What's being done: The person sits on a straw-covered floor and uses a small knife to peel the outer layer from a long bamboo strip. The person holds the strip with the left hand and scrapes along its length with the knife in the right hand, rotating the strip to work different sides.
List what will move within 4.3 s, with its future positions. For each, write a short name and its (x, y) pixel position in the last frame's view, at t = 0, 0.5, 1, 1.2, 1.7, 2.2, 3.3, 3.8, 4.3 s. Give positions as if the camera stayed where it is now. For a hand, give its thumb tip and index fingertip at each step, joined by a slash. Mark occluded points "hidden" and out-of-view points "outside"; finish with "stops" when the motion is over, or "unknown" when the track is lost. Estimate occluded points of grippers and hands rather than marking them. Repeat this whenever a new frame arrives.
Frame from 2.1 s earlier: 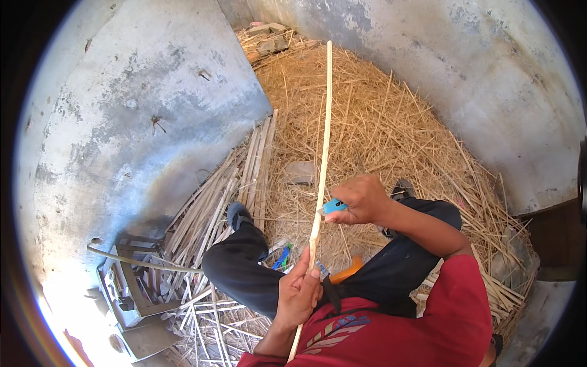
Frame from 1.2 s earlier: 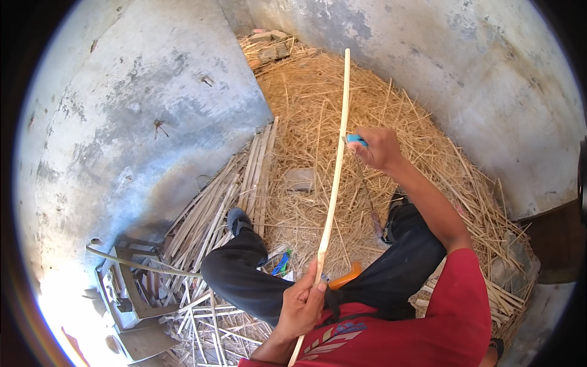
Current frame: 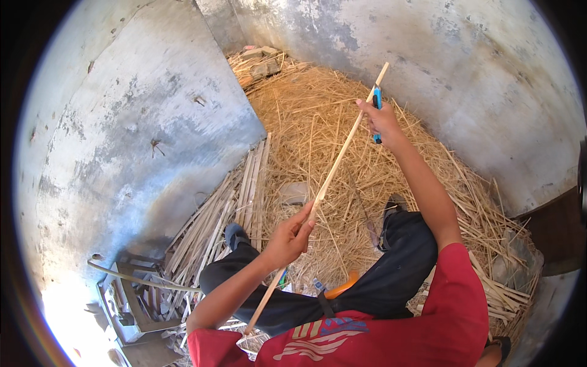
long bamboo strip: (321, 196) (328, 185) (298, 192) (299, 198) (305, 205) (305, 205) (313, 227) (316, 234) (320, 238)
blue utility knife: (377, 114) (371, 122) (316, 193) (314, 198) (328, 160) (322, 174) (332, 165) (336, 156) (341, 153)
left hand: (313, 225)/(311, 204) (312, 217)/(318, 217) (304, 210)/(308, 215) (306, 215)/(309, 214) (311, 229)/(306, 229) (318, 243)/(309, 240) (324, 273)/(316, 268) (328, 285)/(314, 278) (333, 298)/(317, 290)
right hand: (360, 103)/(367, 111) (356, 106)/(364, 118) (307, 202)/(326, 188) (305, 212)/(328, 197) (311, 181)/(334, 174) (309, 190)/(331, 181) (318, 177)/(340, 173) (322, 170)/(344, 169) (328, 162)/(351, 163)

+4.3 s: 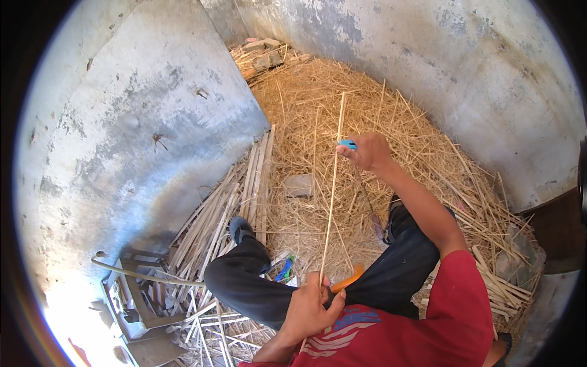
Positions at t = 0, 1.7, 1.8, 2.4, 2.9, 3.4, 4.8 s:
long bamboo strip: (328, 231) (313, 213) (313, 214) (323, 220) (314, 221) (314, 219) (352, 234)
blue utility knife: (349, 145) (326, 204) (328, 202) (340, 160) (328, 217) (327, 212) hidden
left hand: (341, 292)/(324, 285) (315, 252)/(318, 262) (315, 252)/(318, 262) (330, 272)/(326, 272) (320, 271)/(317, 274) (325, 268)/(318, 267) (335, 301)/(332, 306)
right hand: (336, 153)/(358, 154) (317, 213)/(339, 196) (316, 219)/(338, 200) (325, 166)/(346, 163) (317, 237)/(341, 214) (317, 224)/(341, 204) (389, 96)/(402, 115)

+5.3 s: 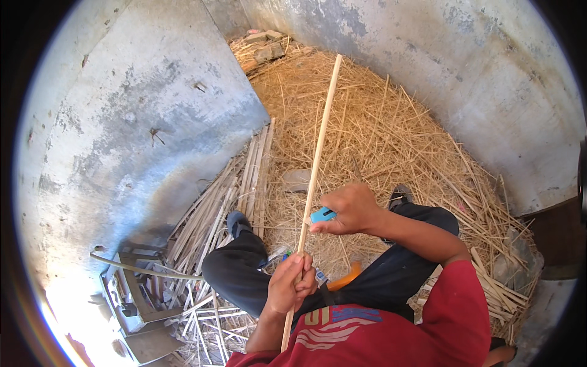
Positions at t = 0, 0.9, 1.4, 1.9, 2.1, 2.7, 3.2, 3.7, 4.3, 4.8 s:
long bamboo strip: (336, 230) (313, 216) (312, 217) (334, 234) (337, 235) (311, 209) (310, 209) (323, 213) (354, 232) (307, 211)
blue utility knife: (324, 215) (332, 168) (329, 176) (374, 114) (391, 104) (325, 218) (327, 196) (339, 148) (397, 87) (318, 232)
right hand: (311, 233)/(338, 212) (318, 178)/(342, 172) (314, 188)/(341, 185) (361, 106)/(377, 126) (381, 95)/(391, 118) (313, 238)/(340, 211) (312, 214)/(340, 194) (333, 150)/(351, 156) (401, 81)/(401, 107) (310, 246)/(329, 221)

